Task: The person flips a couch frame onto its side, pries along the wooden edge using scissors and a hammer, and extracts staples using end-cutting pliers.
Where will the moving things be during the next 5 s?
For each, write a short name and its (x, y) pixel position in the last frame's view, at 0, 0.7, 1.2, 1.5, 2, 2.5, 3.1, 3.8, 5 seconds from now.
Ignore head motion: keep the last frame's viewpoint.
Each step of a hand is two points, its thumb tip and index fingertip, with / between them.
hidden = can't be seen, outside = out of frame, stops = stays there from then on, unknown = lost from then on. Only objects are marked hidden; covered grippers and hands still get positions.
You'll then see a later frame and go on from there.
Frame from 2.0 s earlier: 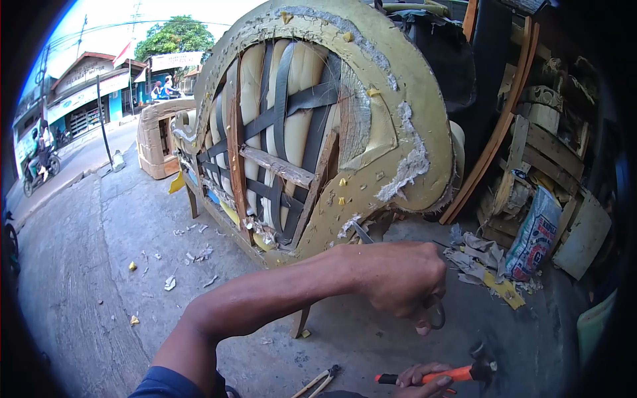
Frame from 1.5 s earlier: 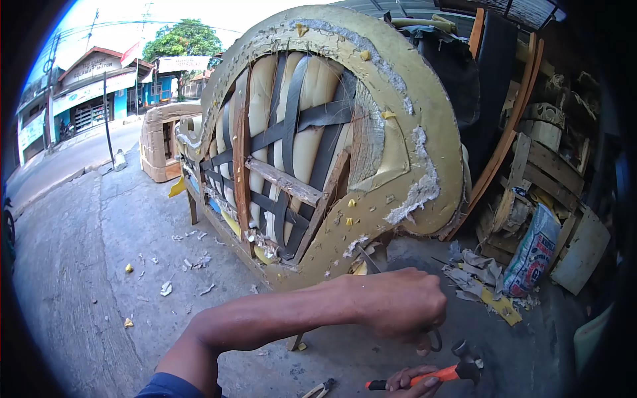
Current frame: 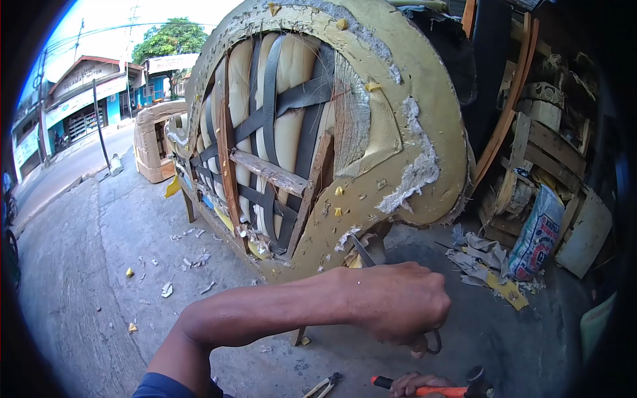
metal scissors with dark loop handles: (392, 293) (388, 286) (387, 280) (368, 253) (390, 309) (382, 288) (382, 307) (384, 290) (402, 297)
claw hammer with orange and black handle: (438, 391) (432, 382) (413, 360) (418, 365) (405, 371) (412, 370) (424, 376) (432, 377) (440, 376)
left hand: (412, 348)/(410, 324) (417, 334)/(406, 313) (419, 324)/(411, 306) (396, 297)/(402, 286) (409, 343)/(411, 331) (413, 348)/(399, 320) (417, 352)/(402, 334) (426, 341)/(415, 316) (435, 340)/(420, 323)
right hand: (430, 391)/(414, 379) (420, 377)/(403, 373) (403, 358)/(391, 361) (412, 365)/(398, 368) (400, 367)/(390, 372) (400, 369)/(393, 373) (427, 376)/(406, 376) (432, 383)/(422, 378) (442, 376)/(423, 379)

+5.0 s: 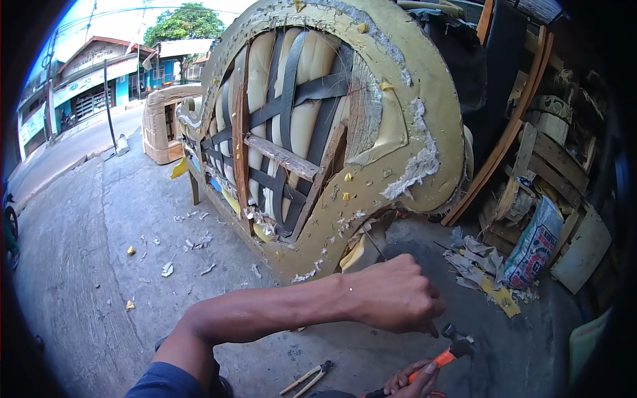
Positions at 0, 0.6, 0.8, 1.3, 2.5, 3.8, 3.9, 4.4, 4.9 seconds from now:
metal scissors with dark loop handles: (400, 281) (389, 272) (392, 268) (392, 262) (440, 253) (496, 216) (497, 213) (491, 211) (488, 212)
claw hammer with orange and black handle: (430, 366) (434, 379) (427, 364) (434, 357) (439, 365) (536, 348) (544, 361) (527, 328) (519, 343)
left hand: (429, 325)/(416, 307) (418, 328)/(408, 302) (426, 320)/(415, 297) (424, 307)/(415, 287) (460, 312)/(459, 284) (536, 281)/(530, 254) (537, 271)/(532, 246) (531, 261)/(524, 239) (524, 263)/(526, 246)
right hand: (432, 366)/(414, 368) (427, 374)/(411, 370) (445, 391)/(429, 376) (431, 350)/(412, 353) (436, 363)/(415, 368) (548, 347)/(521, 344) (557, 345)/(531, 343) (551, 317)/(527, 324) (533, 328)/(506, 337)

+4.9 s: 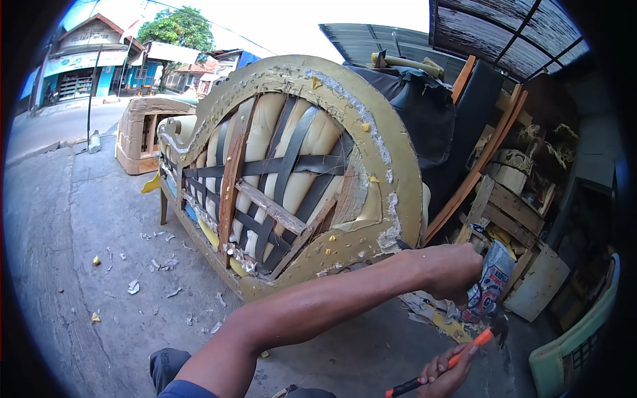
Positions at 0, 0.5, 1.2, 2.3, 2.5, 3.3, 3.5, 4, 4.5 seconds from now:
metal scissors with dark loop handles: (434, 269) (439, 274) (446, 292) (455, 210) (449, 221) (344, 250) (356, 254) (342, 259) hidden
claw hammer with orange and black handle: (462, 355) (456, 360) (426, 371) (423, 378) (430, 373) (345, 381) (324, 384) stops
left hand: (459, 302)/(461, 290) (449, 303)/(452, 293) (468, 326)/(463, 313) (515, 195)/(489, 198) (501, 221)/(475, 220) (385, 258)/(397, 232) (378, 255)/(392, 239) (365, 248)/(371, 239) (393, 72)/(380, 72)
right hand: (473, 345)/(451, 352) (462, 354)/(441, 360) (433, 368)/(414, 374) (429, 373)/(415, 379) (442, 363)/(425, 369) (339, 377)/(343, 381) (291, 386)/(307, 384) (276, 395)/(293, 391) (273, 397)/(293, 392)

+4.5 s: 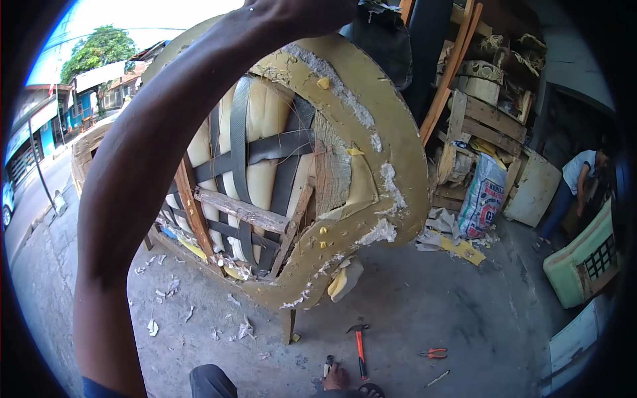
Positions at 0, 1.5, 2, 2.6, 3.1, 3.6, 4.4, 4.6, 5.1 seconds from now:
end-cutting pliers with long cream handles: (327, 370) (376, 277) (341, 363) (371, 315) (364, 310) (365, 311) (356, 320) (357, 312) (368, 311)
left hand: outside/(321, 5) (341, 5)/(335, 14) outside/(328, 9) (335, 7)/(326, 16) outside/(327, 14) outside/(328, 10) outside/(337, 4) stops
right hand: (320, 376)/(336, 364) (371, 275)/(377, 268) (333, 356)/(332, 347) (385, 262)/(347, 264) (349, 294)/(348, 292) (382, 263)/(341, 255) (353, 293)/(348, 278) (371, 268)/(335, 256) (380, 260)/(353, 259)

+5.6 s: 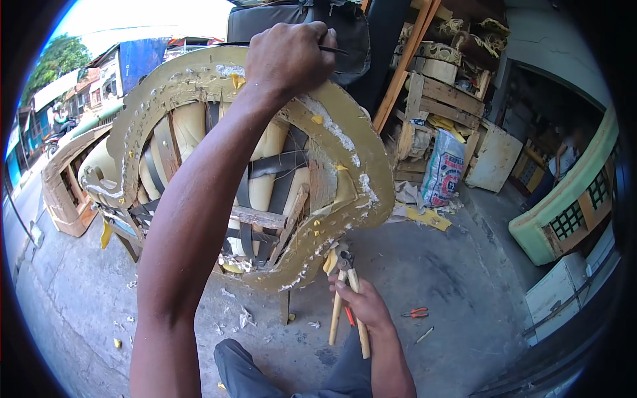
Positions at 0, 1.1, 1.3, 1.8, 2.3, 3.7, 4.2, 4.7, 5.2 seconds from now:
end-cutting pliers with long cream handles: (348, 294) (315, 335) (308, 302) (314, 292) (307, 298) (316, 293) (319, 297) (325, 293) (315, 347)
right hand: (337, 280)/(336, 269) (308, 328)/(304, 319) (306, 296)/(294, 280) (302, 281)/(305, 280) (311, 272)/(289, 270) (320, 262)/(301, 265) (315, 278)/(308, 273) (323, 261)/(312, 267) (301, 347)/(299, 342)

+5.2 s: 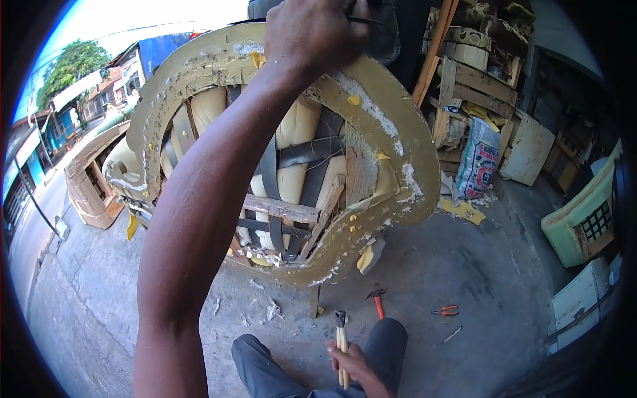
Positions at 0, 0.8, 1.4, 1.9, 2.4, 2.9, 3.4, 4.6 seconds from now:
end-cutting pliers with long cream handles: (342, 346) (356, 294) (357, 299) (358, 289) (347, 320) (368, 293) (385, 281) (378, 324)
right hand: (328, 346)/(327, 340) (358, 274)/(336, 272) (348, 293)/(351, 285) (369, 269)/(340, 263) (338, 306)/(337, 304) (374, 268)/(348, 260) (389, 267)/(374, 249) (371, 315)/(368, 307)

